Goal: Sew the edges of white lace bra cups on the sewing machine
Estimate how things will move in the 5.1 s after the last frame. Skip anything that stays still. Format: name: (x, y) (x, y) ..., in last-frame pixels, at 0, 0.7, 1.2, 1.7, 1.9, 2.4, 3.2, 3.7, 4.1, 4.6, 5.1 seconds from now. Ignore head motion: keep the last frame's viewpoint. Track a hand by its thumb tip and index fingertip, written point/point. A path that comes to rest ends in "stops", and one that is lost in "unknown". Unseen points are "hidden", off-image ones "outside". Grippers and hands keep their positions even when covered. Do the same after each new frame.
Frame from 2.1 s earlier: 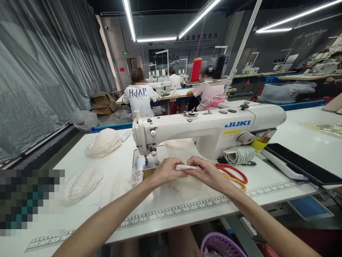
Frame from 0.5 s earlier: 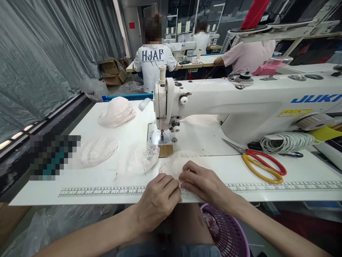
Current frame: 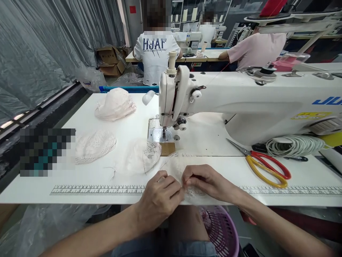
white lace bra cup: (184, 173) (191, 176) (193, 176) (193, 177) (193, 176) (190, 174) (191, 174) (191, 175) (192, 175) (191, 175) (170, 176)
left hand: (180, 191)/(185, 190) (184, 191)/(181, 193) (185, 188)/(178, 194) (184, 195)/(184, 194) (186, 194)/(181, 195) (183, 188)/(183, 190) (180, 189)/(184, 194) (182, 194)/(186, 197) (183, 195)/(186, 197) (185, 197)/(188, 196) (174, 198)/(175, 193)
right hand: (187, 178)/(189, 187) (223, 218)/(216, 225) (199, 205)/(189, 202) (253, 240)/(249, 235) (209, 217)/(206, 203) (200, 196)/(193, 196) (203, 203)/(190, 197) (202, 203)/(190, 200) (203, 205)/(191, 204) (203, 209)/(190, 203) (182, 178)/(177, 174)

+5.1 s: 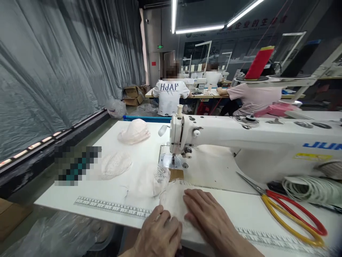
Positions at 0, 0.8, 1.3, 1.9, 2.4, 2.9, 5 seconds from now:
white lace bra cup: (177, 202) (177, 163) (175, 162) (174, 160) (174, 160) (173, 160) outside
left hand: (180, 226)/(182, 221) (175, 174)/(171, 166) (176, 171)/(172, 166) (166, 165)/(166, 172) (164, 164)/(166, 171) (162, 159)/(166, 163) outside

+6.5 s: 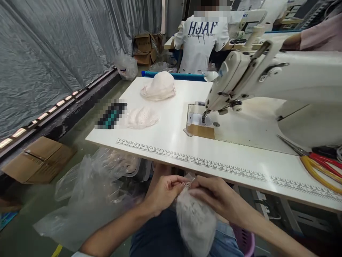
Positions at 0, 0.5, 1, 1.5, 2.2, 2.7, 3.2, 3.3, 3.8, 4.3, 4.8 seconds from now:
white lace bra cup: (187, 186) (190, 202) (189, 203) (189, 206) (185, 206) (182, 210) (184, 214) (184, 214) (184, 217) (186, 216) (172, 183)
sheer white mesh cup piece: (196, 220) (190, 211) (187, 209) (181, 214) (181, 210) (179, 214) (179, 217) (178, 217) (181, 217) (183, 218) (173, 183)
left hand: (191, 185)/(192, 183) (187, 197)/(196, 195) (193, 201)/(190, 199) (186, 209)/(184, 208) (184, 209)/(182, 209) (181, 213)/(177, 213) (179, 216)/(179, 215) (178, 216)/(178, 215) (178, 221)/(177, 218) (182, 220)/(180, 217) (178, 178)/(174, 181)
right hand: (193, 193)/(195, 199) (191, 193)/(194, 198) (191, 192)/(194, 200) (196, 224)/(179, 189) (189, 203)/(185, 200) (188, 211)/(195, 215) (197, 225)/(194, 216) (194, 222)/(193, 215) (191, 218)/(191, 220) (195, 211)/(192, 214) (166, 211)/(167, 194)

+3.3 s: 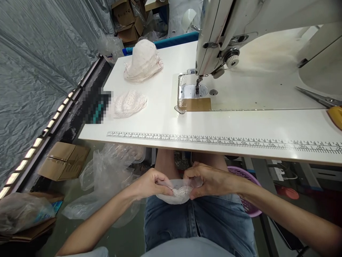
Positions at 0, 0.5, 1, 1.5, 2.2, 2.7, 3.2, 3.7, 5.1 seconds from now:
white lace bra cup: (181, 192) (180, 194) (183, 193) (168, 165) (181, 180) (182, 187) stops
sheer white mesh cup piece: (178, 194) (181, 194) (183, 193) (170, 164) (182, 180) (185, 190) (180, 191) (183, 186) (183, 187)
left hand: (175, 194)/(175, 193) (173, 199)/(174, 196) (178, 198)/(178, 195) (172, 160)/(171, 163) (178, 190)/(175, 186) (177, 194)/(178, 188) (176, 189)/(179, 190) (173, 195)/(176, 193) (170, 200)/(177, 190)
right hand: (191, 197)/(191, 191) (186, 196)/(188, 196) (191, 188)/(190, 191) (165, 191)/(164, 176) (187, 174)/(189, 177) (186, 181)/(186, 185) (182, 190)/(184, 190) (187, 184)/(189, 183) (188, 184)/(193, 185)

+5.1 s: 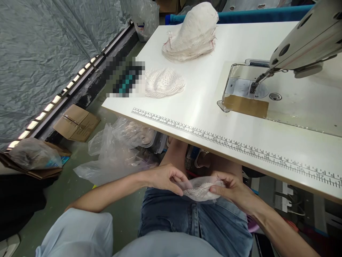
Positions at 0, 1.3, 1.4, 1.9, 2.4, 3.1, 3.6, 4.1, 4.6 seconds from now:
white lace bra cup: (200, 191) (195, 193) (196, 192) (197, 193) (195, 194) (195, 193) (194, 192) (194, 195) (195, 195)
sheer white mesh cup piece: (201, 189) (195, 193) (196, 193) (197, 195) (195, 194) (194, 194) (193, 194) (193, 196) (194, 199)
left hand: (186, 198)/(193, 189) (186, 198)/(188, 194) (188, 202)/(191, 193) (192, 198)/(192, 195) (188, 200)/(189, 196) (194, 196)/(186, 193) (194, 197)/(187, 193) (193, 201)/(187, 197) (200, 203)/(192, 197)
right hand: (209, 188)/(212, 190) (204, 196)/(202, 194) (202, 194)/(200, 194) (202, 205)/(199, 196) (201, 199)/(199, 196) (199, 196)/(201, 199) (199, 193)/(200, 199) (199, 195)/(199, 200) (198, 195)/(199, 202)

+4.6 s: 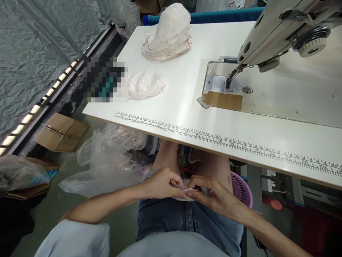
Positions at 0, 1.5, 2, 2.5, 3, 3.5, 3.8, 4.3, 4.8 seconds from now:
white lace bra cup: (185, 192) (203, 200) (217, 198) (206, 197) (200, 196) (198, 196) (197, 194) stops
sheer white mesh cup piece: (184, 196) (203, 204) (217, 200) (207, 198) (201, 198) (199, 197) (199, 195) stops
red and yellow scissors: hidden outside outside (306, 227) (257, 223) (255, 222) (250, 218) (248, 215) (245, 215)
left hand: (189, 199)/(183, 194) (209, 204)/(194, 193) (226, 203)/(209, 192) (211, 201)/(206, 195) (203, 201)/(202, 197) (202, 199)/(201, 196) (202, 198)/(202, 195) (201, 193)/(197, 193) (205, 192)/(196, 194)
right hand: (187, 191)/(190, 198) (214, 209)/(217, 211) unknown

